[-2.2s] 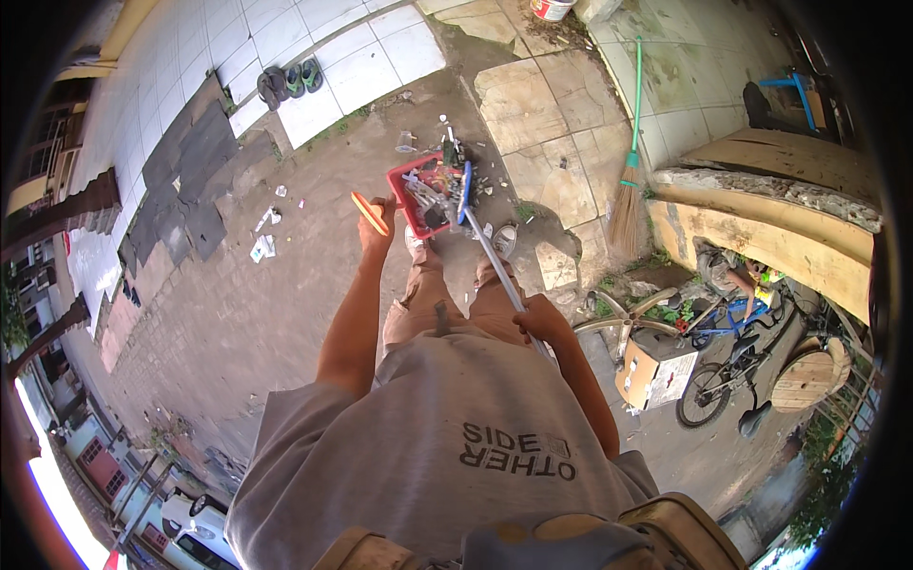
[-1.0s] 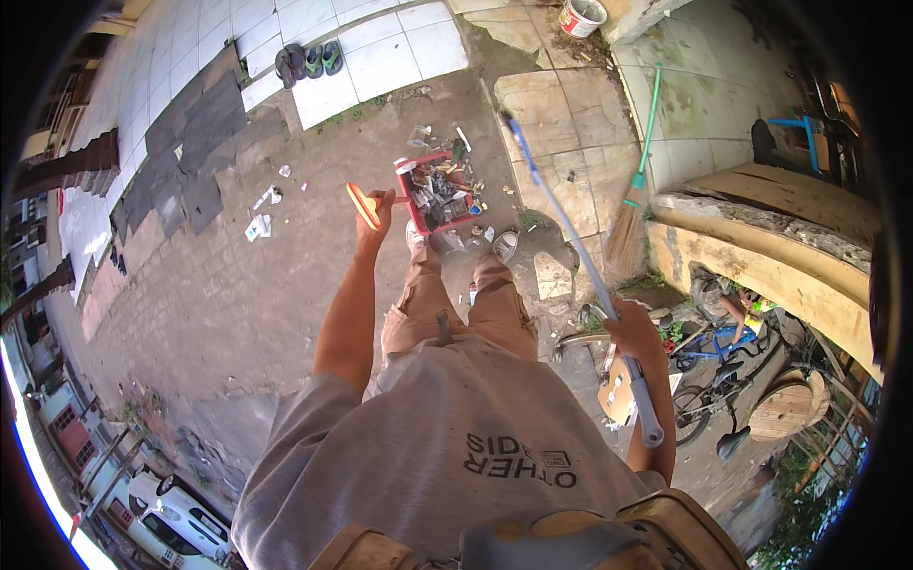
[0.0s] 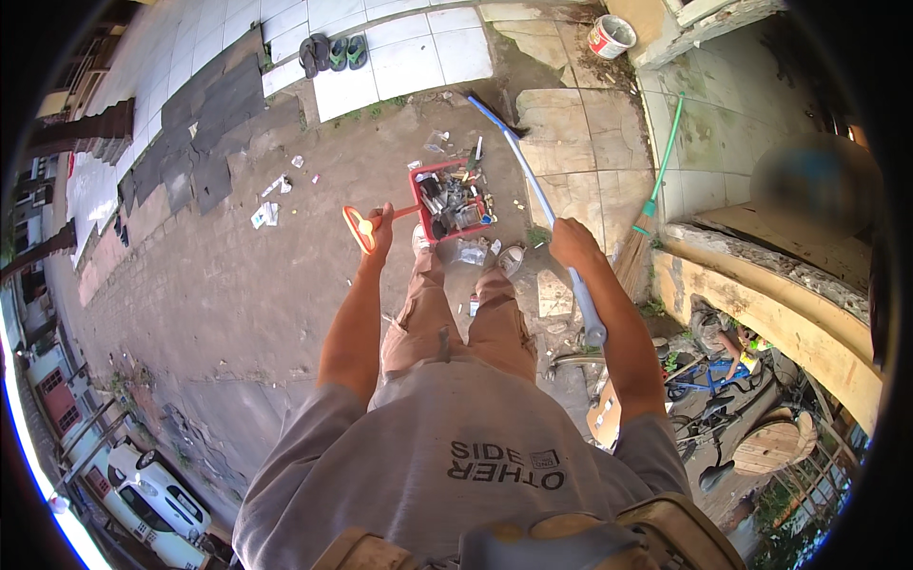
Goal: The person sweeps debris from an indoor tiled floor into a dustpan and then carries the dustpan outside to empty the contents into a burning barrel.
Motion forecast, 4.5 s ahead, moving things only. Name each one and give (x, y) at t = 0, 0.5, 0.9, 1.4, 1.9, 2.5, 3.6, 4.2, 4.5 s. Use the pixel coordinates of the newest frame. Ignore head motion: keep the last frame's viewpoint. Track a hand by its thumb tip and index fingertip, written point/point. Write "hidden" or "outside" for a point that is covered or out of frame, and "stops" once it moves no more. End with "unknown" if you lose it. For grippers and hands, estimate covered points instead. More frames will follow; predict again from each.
red dustpan with long orange handle: (448, 199) (444, 203) (430, 206) (451, 182) (387, 196) (293, 243) (339, 222) (260, 260) (236, 293)
blue broom with black bristles and grey handle: (525, 167) (484, 227) (578, 219) (563, 324) (490, 260) (407, 225) (404, 277) (417, 355) (275, 321)
left hand: (390, 206)/(391, 215) (379, 218)/(382, 224) (315, 265)/(320, 264) (310, 269)/(316, 271) (261, 304)/(266, 305) (214, 352)/(218, 352) (213, 306)/(219, 306) (195, 375)/(198, 371) (190, 391)/(193, 388)
right hand: (560, 246)/(561, 244) (572, 350)/(568, 339) (588, 389)/(592, 363) (560, 437)/(560, 439) (516, 387)/(514, 389) (425, 270)/(429, 277) (426, 362)/(424, 366) (429, 422)/(431, 427) (314, 384)/(320, 386)

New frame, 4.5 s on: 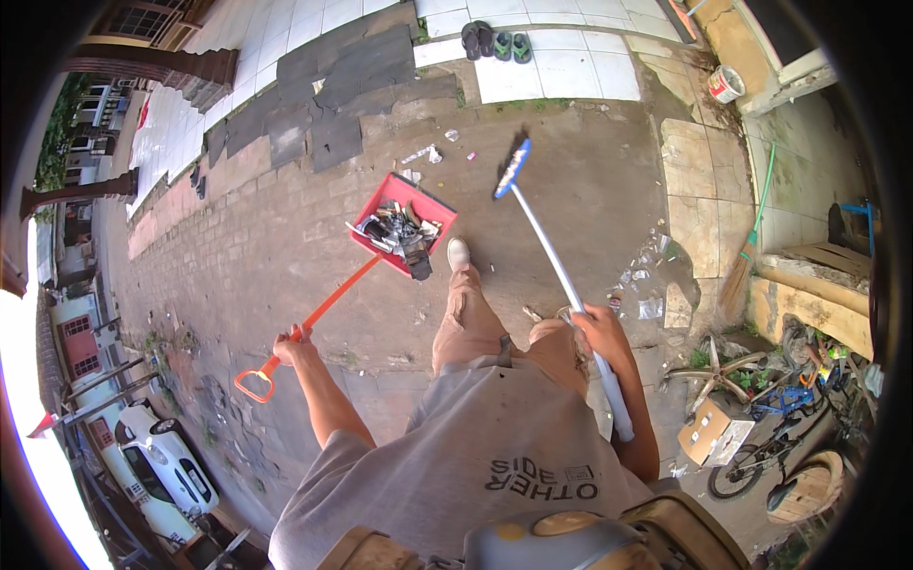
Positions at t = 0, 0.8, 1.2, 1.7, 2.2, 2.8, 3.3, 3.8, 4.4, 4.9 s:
red dustpan with long orange handle: (402, 225) (347, 221) (369, 190) (411, 161) (452, 167) (506, 159) (601, 161) (657, 181) (669, 184) (681, 187)
blue broom with black bristles and grey handle: (538, 231) (465, 203) (444, 161) (553, 231) (522, 234) (623, 197) (675, 264) (722, 276) (673, 260) (627, 268)
left hand: (281, 338)/(287, 337) (257, 326)/(264, 326) (257, 293)/(263, 293) (267, 227)/(272, 228) (290, 175)/(296, 179) (341, 127)/(346, 134) (469, 76)/(468, 83) (598, 86)/(594, 90) (650, 127)/(642, 131) (672, 135)/(662, 136)
right hand: (575, 317)/(575, 323) (488, 254)/(491, 264) (469, 218)/(472, 232) (553, 266)/(548, 278) (513, 292)/(513, 301) (613, 245)/(605, 258) (650, 303)/(643, 312) (686, 313)/(687, 316) (620, 294)/(622, 305) (578, 254)/(570, 262)

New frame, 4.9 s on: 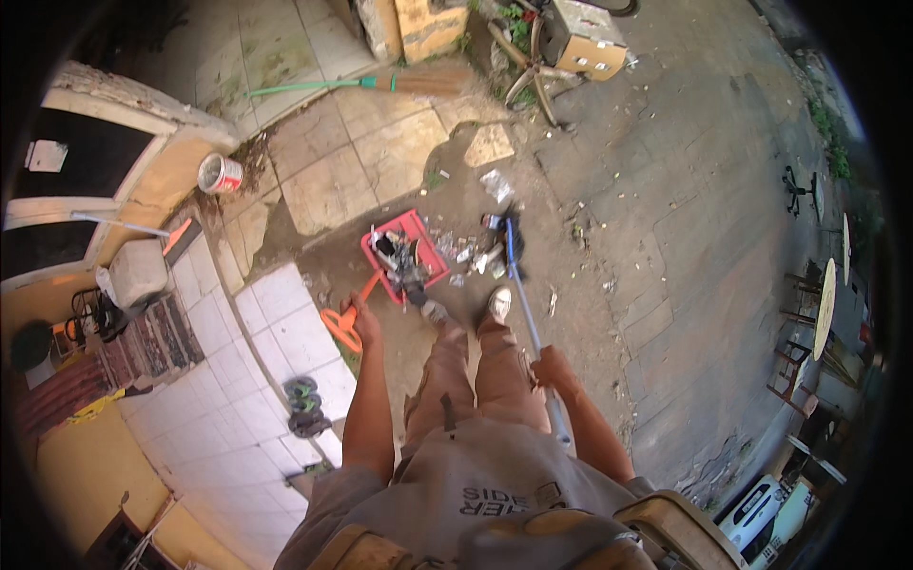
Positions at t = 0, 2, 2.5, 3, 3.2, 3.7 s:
red dustpan with long orange handle: (404, 256) (397, 260) (410, 262) (440, 242) (435, 223) (384, 172)
blue broom with black bristles and grey handle: (522, 296) (487, 266) (542, 309) (629, 338) (609, 301) (527, 114)
left hand: (353, 294)/(358, 300) (346, 282)/(349, 285) (311, 312)/(321, 313) (287, 332)/(301, 330) (280, 321)/(294, 319) (270, 305)/(284, 301)
right hand: (537, 366)/(544, 368) (535, 335)/(537, 333) (595, 425)/(592, 415) (632, 409)/(630, 417) (629, 383)/(629, 392) (597, 128)/(580, 133)

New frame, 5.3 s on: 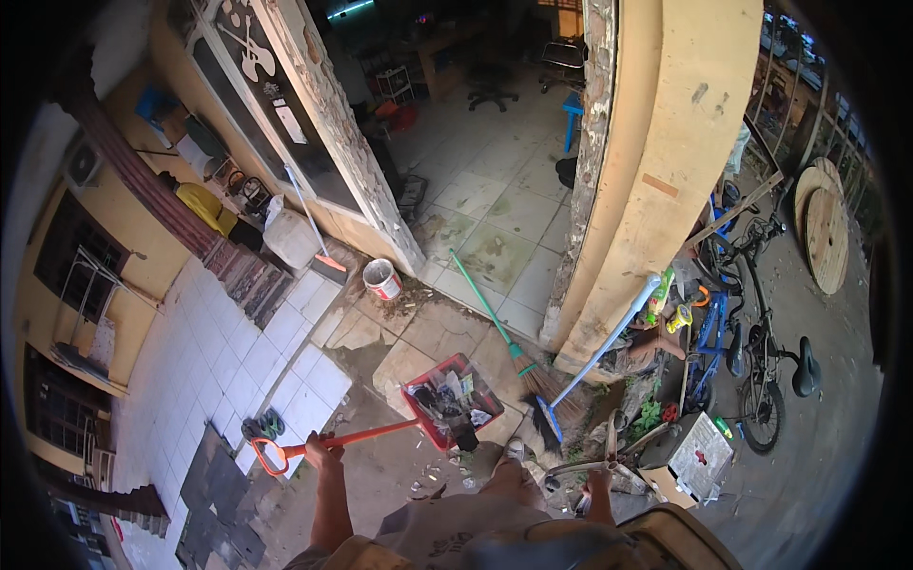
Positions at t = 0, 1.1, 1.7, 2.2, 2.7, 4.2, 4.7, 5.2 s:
red dustpan with long orange handle: (449, 403) outside outside outside (798, 524) hidden hidden hidden
left hand: (311, 431)/(321, 435) (433, 537)/(432, 537) (661, 567)/(656, 568) (761, 518)/(757, 520) (815, 469)/(812, 472) (870, 338)/(868, 340) (873, 311)/(871, 314) unknown
right hand: (588, 472)/(597, 467) outside outside outside unknown

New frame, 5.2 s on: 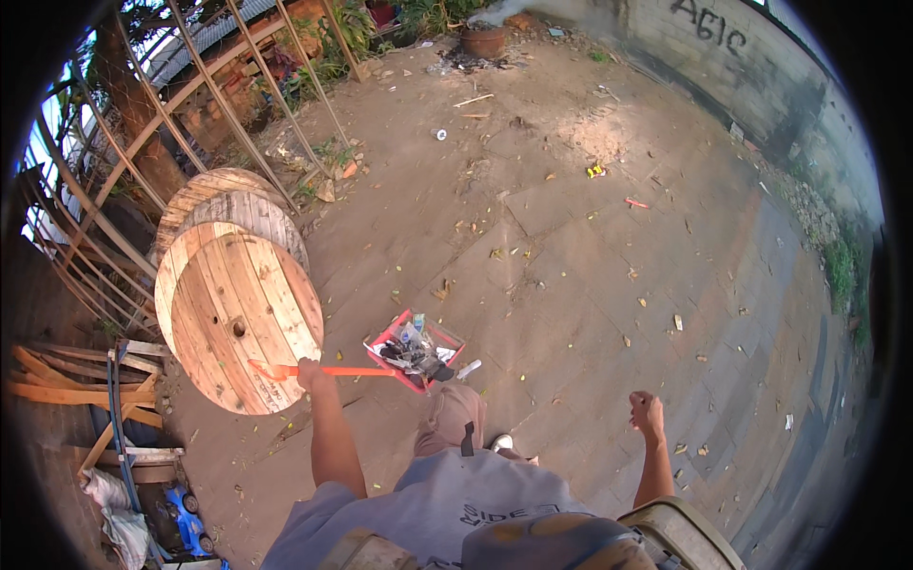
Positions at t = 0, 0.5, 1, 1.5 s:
red dustpan with long orange handle: (415, 352) (445, 213) (464, 122) (479, 78)
left hand: (302, 359)/(308, 360) (361, 209)/(365, 212) (397, 109)/(398, 113) (425, 60)/(426, 64)
right hand: (634, 396)/(634, 397) (598, 383)/(598, 385) (592, 198)/(592, 204) (576, 111)/(578, 117)

